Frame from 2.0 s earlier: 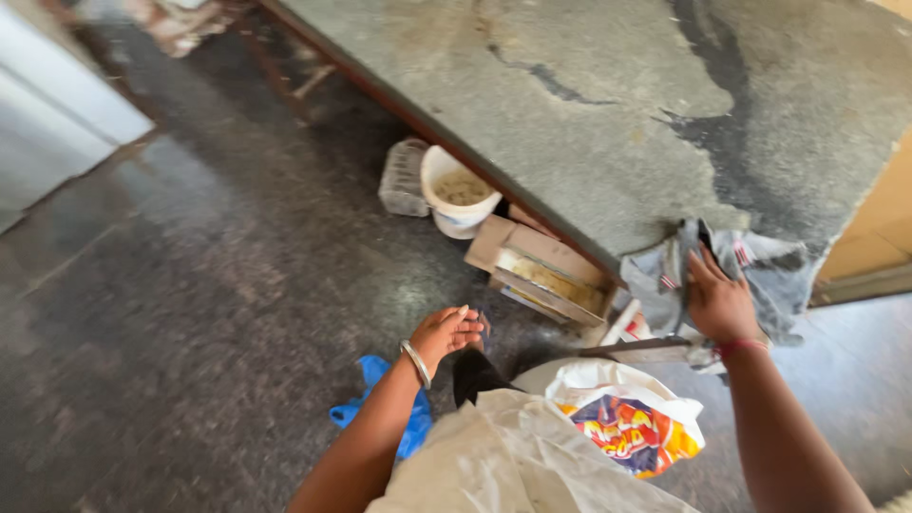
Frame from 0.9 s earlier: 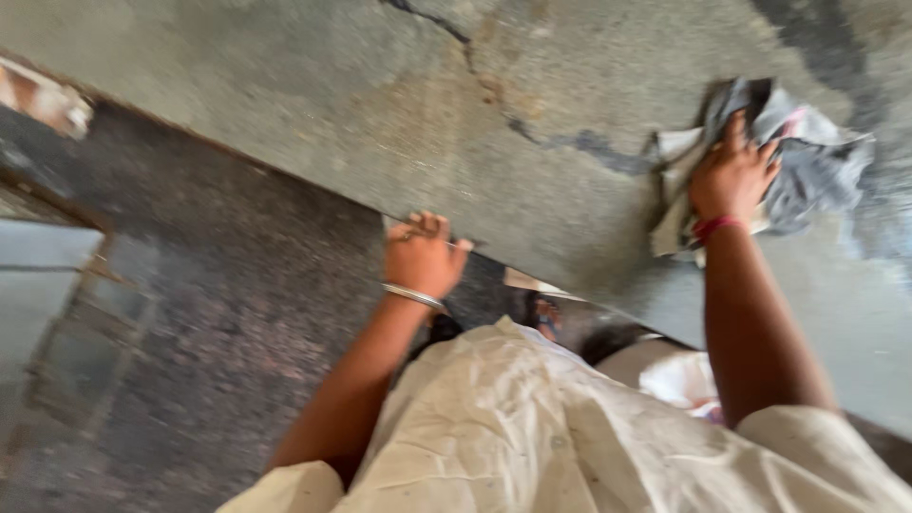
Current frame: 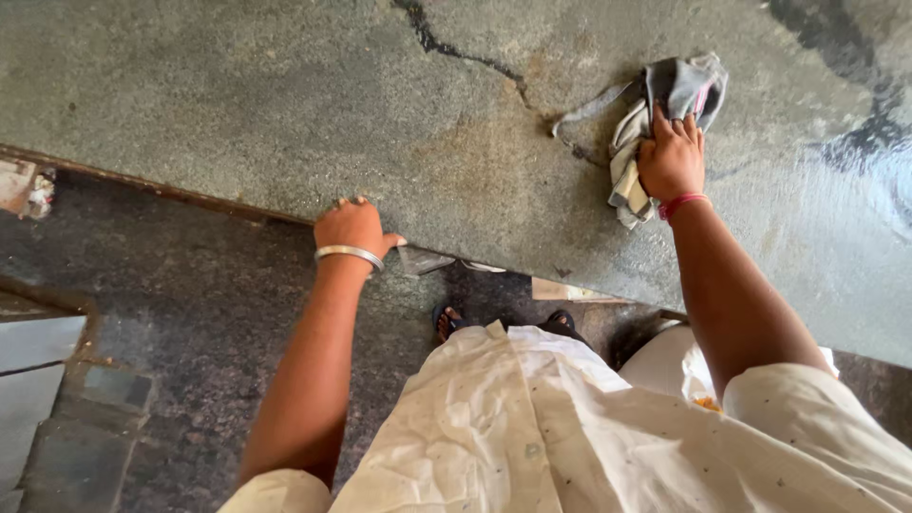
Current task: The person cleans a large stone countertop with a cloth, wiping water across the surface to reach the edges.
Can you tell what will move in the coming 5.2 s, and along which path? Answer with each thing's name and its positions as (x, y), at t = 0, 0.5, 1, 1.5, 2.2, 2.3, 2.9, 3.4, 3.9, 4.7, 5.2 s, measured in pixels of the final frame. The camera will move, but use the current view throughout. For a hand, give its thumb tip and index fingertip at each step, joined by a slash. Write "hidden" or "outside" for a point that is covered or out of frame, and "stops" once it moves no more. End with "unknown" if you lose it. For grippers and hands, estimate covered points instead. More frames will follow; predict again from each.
gray and cream cloth with red stripes: (670, 121) (465, 97) (681, 90) (544, 133) (587, 118) (600, 88) (431, 130) (666, 93) (535, 180) (690, 208) outside
left hand: (405, 237)/(364, 217) (404, 250)/(376, 225) (414, 232)/(373, 186) (411, 239)/(370, 197) (415, 243)/(374, 217) (418, 236)/(376, 193) (404, 236)/(382, 212) (404, 222)/(375, 200) (391, 214)/(359, 185) (365, 224)/(339, 182) (385, 242)/(342, 204)
right hand: (651, 142)/(659, 103) (431, 136)/(440, 93) (653, 97)/(658, 75) (546, 164)/(533, 142) (588, 148)/(575, 113) (588, 106)/(584, 69) (442, 187)/(419, 144) (633, 102)/(625, 105) (534, 216)/(520, 180) (650, 248)/(644, 210) (906, 344)/outside

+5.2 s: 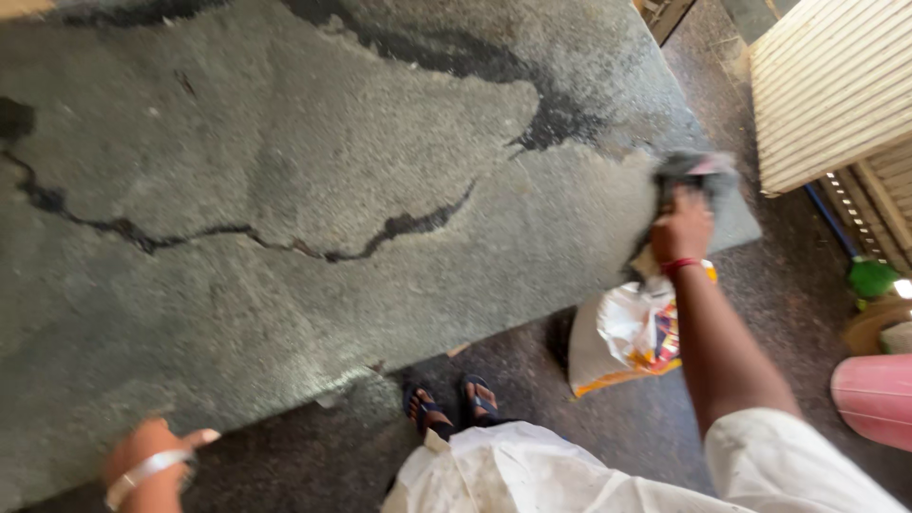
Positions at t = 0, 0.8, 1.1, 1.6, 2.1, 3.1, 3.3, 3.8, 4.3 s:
gray and cream cloth with red stripes: (688, 192) (626, 122) (632, 27) (626, 100) (634, 22) outside outside outside (469, 137)
left hand: (214, 432)/(159, 428) (415, 254)/(343, 243) (442, 253)/(383, 255) (436, 254)/(386, 249) (428, 248)/(375, 245) (428, 254)/(366, 232) (431, 255)/(384, 248) (427, 247)/(382, 237) (443, 252)/(400, 249)
right hand: (664, 212)/(677, 180) (636, 142)/(621, 110) (613, 30)/(609, 7) (634, 140)/(616, 114) (615, 35)/(614, 7) outside (411, 18)/outside outside (484, 152)/(460, 125)

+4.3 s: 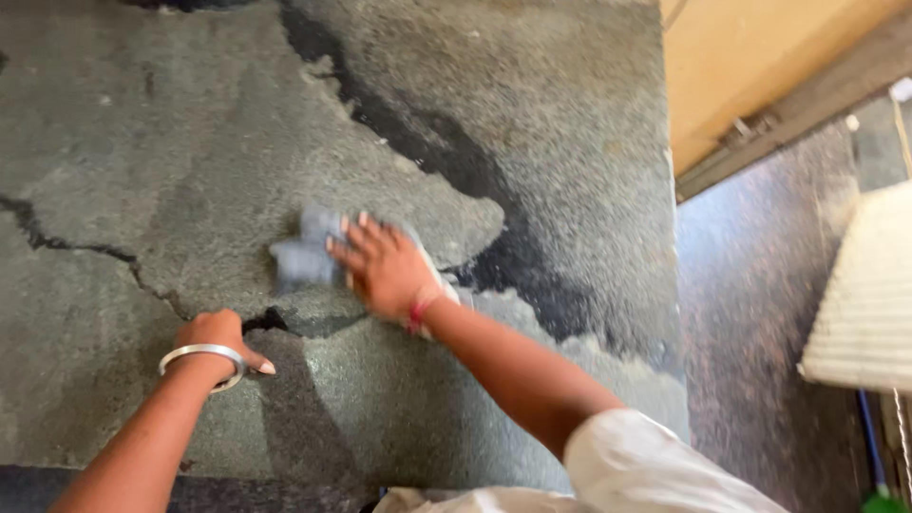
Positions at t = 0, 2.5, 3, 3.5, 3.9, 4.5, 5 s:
gray and cream cloth with red stripes: (349, 254) (402, 403) (358, 410) (314, 417) (491, 319) (155, 330) (342, 252)
left hand: (270, 373)/(230, 348) (120, 439)/(68, 421) (103, 437)/(51, 412) (129, 434)/(86, 409) (84, 430)/(25, 387) (69, 448)/(41, 435) (77, 448)/(46, 426)
right hand: (362, 276)/(344, 235) (366, 345)/(372, 325) unknown

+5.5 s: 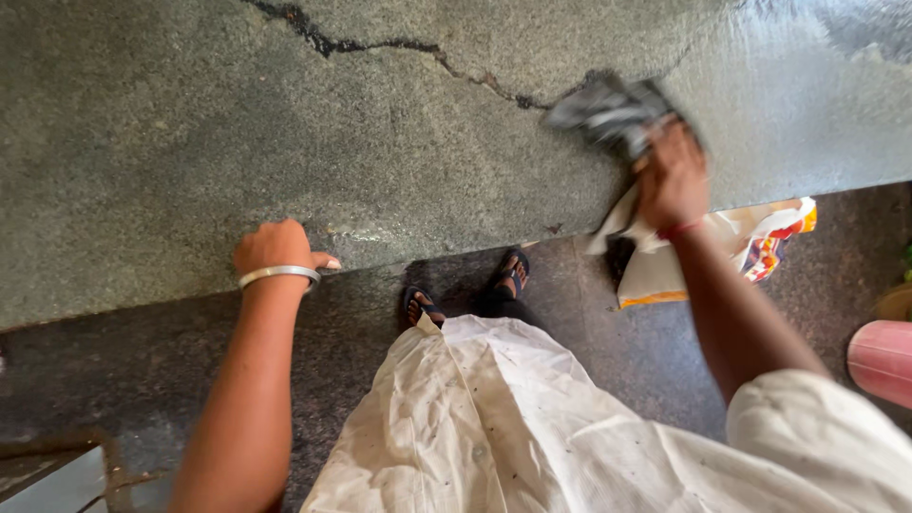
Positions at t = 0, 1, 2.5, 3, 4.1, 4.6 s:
gray and cream cloth with red stripes: (627, 135) (723, 172) outside (536, 29) outside outside
left hand: (337, 268)/(295, 257) (315, 262)/(272, 256) (320, 110)/(225, 24) (315, 107)/(229, 20) (306, 89)/outside (318, 84)/outside
right hand: (635, 164)/(648, 123) (721, 175)/(751, 156) outside (578, 63)/(563, 18) outside outside

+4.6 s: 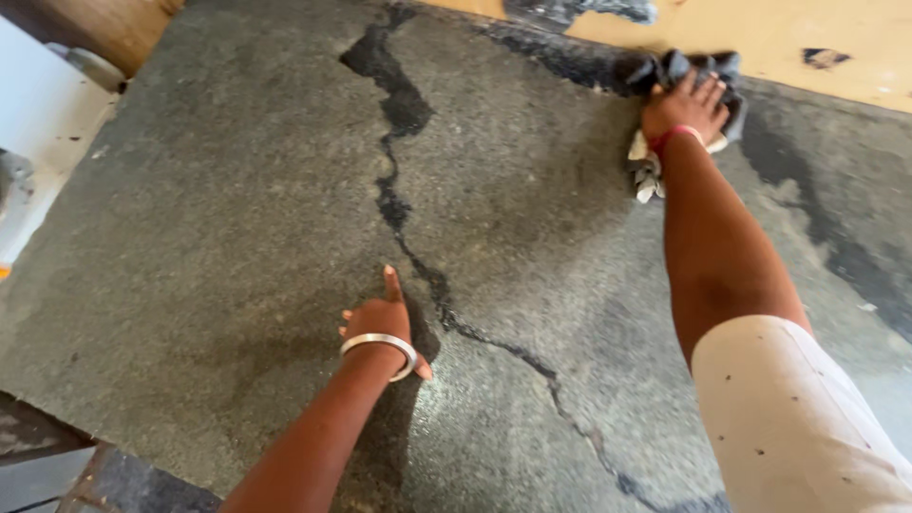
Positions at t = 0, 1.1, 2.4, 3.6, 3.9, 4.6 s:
gray and cream cloth with red stripes: (681, 103) (753, 139) (512, 193) (564, 213) (581, 267) (599, 363)
left hand: (427, 369)/(375, 259) (405, 374)/(359, 262) (403, 400)/(362, 286) (411, 408)/(373, 299) (410, 399)/(373, 289) (406, 414)/(376, 304)
right hand: (652, 87)/(693, 66) (733, 134)/(749, 123) (484, 226)/(498, 190) (536, 209)/(554, 185) (555, 273)/(572, 241) (577, 393)/(588, 356)

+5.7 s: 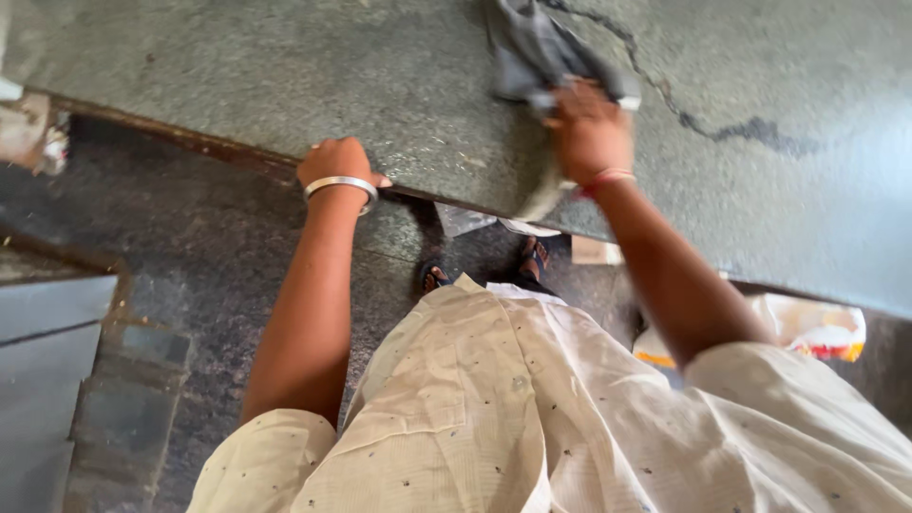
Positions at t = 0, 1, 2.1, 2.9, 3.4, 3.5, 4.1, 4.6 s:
gray and cream cloth with red stripes: (556, 83) (557, 132) (366, 58) (511, 71) (597, 133) (667, 151) outside (606, 50)
left hand: (390, 184)/(356, 166) (375, 184)/(325, 149) (277, 136)/(227, 116) (261, 128)/(222, 112) (264, 133)/(228, 106) (266, 128)/(232, 105) (258, 135)/(237, 110) (247, 106)/(211, 79)
right hand: (560, 121)/(568, 91) (513, 181)/(523, 141) (327, 85)/(345, 36) (462, 94)/(497, 54) (594, 143)/(629, 119) (656, 144)/(701, 131) outside (599, 60)/(627, 25)

